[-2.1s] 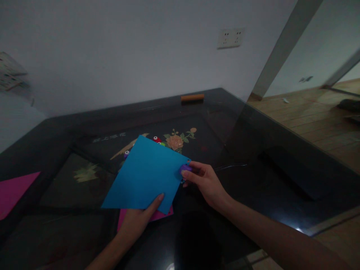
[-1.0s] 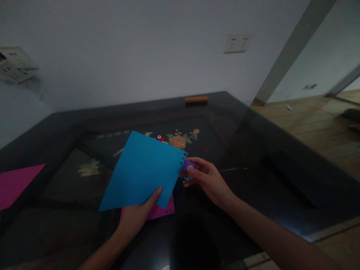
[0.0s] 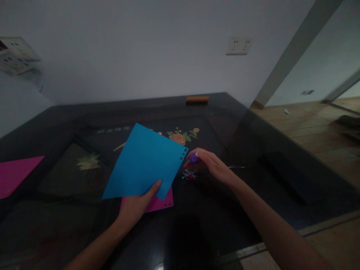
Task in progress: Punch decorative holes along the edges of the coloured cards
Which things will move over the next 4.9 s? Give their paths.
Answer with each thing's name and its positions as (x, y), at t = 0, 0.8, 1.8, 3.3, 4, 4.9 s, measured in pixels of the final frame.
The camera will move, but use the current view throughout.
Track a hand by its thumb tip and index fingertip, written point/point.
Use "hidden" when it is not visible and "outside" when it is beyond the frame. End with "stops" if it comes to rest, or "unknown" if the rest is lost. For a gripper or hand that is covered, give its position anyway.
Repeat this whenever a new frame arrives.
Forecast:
blue card: (146, 163) (148, 163) (148, 163) (144, 156) (151, 155) (160, 158)
purple craft punch: (194, 157) (191, 164) (192, 161) (191, 156) (219, 138) (217, 135)
right hand: (197, 151)/(188, 160) (192, 162)/(189, 167) (190, 160)/(188, 164) (191, 159)/(189, 152) (217, 138)/(218, 135) (217, 138)/(216, 130)

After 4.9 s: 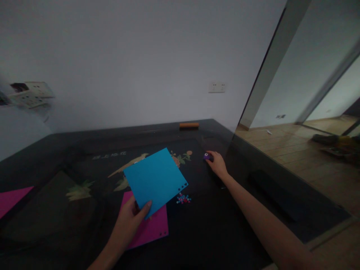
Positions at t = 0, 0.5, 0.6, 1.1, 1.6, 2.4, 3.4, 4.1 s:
blue card: (155, 181) (156, 182) (156, 181) (158, 180) (160, 181) (199, 183) (221, 191) (221, 192)
left hand: (152, 199)/(150, 197) (153, 201)/(149, 200) (152, 201)/(150, 198) (152, 199)/(150, 194) (154, 201)/(152, 191) (155, 206)/(160, 199) (178, 243)/(189, 243) (213, 235)/(219, 214)
right hand: (208, 159)/(206, 152) (208, 158)/(206, 153) (208, 158)/(206, 153) (208, 154)/(209, 150) (183, 168)/(182, 174) (213, 175)/(213, 176) (231, 181)/(230, 180) (230, 181)/(229, 177)

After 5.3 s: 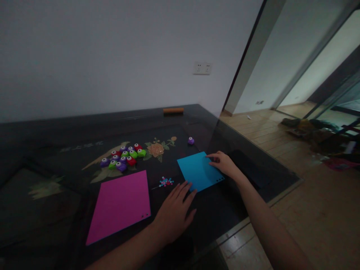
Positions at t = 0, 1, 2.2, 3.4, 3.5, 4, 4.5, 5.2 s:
pink card: (121, 203) (121, 203) (121, 203) (121, 203) (118, 204) (114, 203) (117, 185) (119, 169)
left hand: (192, 210)/(198, 192) (192, 210)/(203, 204) (107, 185)/(112, 178) (115, 188)/(115, 182) (112, 187)/(112, 184) (107, 183)/(103, 183) (108, 181)/(109, 173) (110, 183)/(115, 182)
right hand: (211, 163)/(206, 157) (212, 158)/(209, 153) (164, 168)/(160, 166) (134, 194)/(137, 173) (134, 195)/(137, 174) (133, 183)/(134, 177) (136, 172)/(137, 168) (136, 175)/(138, 173)

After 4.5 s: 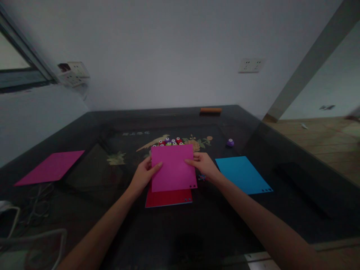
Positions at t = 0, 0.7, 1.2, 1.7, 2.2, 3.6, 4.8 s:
pink card: (173, 167) (176, 155) (177, 156) (187, 147) (214, 145) (215, 142) (217, 142)
red craft punch: (161, 143) (161, 143) (161, 143) (161, 143) (161, 143) (161, 142) (178, 148)
left hand: (163, 162)/(161, 157) (165, 165)/(165, 165) (167, 166)/(167, 169) (159, 161)/(163, 169) (164, 166)/(166, 171) (162, 144)/(162, 142) (181, 147)/(180, 144)
right hand: (184, 161)/(183, 158) (185, 163)/(185, 162) (185, 166)/(183, 161) (191, 157)/(196, 161) (215, 157)/(216, 157) (217, 157)/(216, 155) (217, 155)/(216, 152)

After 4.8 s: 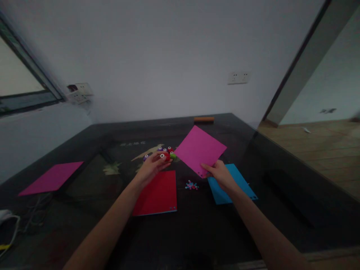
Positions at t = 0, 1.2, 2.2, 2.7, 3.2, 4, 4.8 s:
pink card: (200, 151) (197, 150) (194, 149) (188, 153) stops
red craft punch: (164, 157) (182, 176) (183, 179) stops
left hand: (166, 156)/(166, 153) (184, 175)/(184, 171) (186, 179)/(184, 175) (188, 180)/(186, 177) (189, 181)/(187, 180) stops
right hand: (200, 164)/(201, 161) (195, 170)/(195, 166) (193, 172)/(194, 168) (190, 175)/(191, 173) (189, 175)/(189, 174) (188, 176)/(190, 178) (189, 177)/(190, 178)

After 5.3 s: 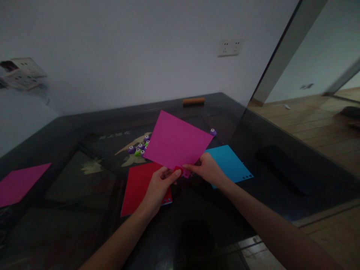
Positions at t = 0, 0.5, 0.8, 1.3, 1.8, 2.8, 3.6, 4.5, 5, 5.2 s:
right hand: (182, 166)/(184, 166) (182, 167)/(183, 165) (182, 167)/(182, 163) (182, 167)/(182, 164) (182, 167)/(182, 163) (181, 167)/(182, 164) (182, 167)/(183, 165) (184, 168)/(184, 162) (183, 167)/(184, 156) (183, 167)/(183, 157)

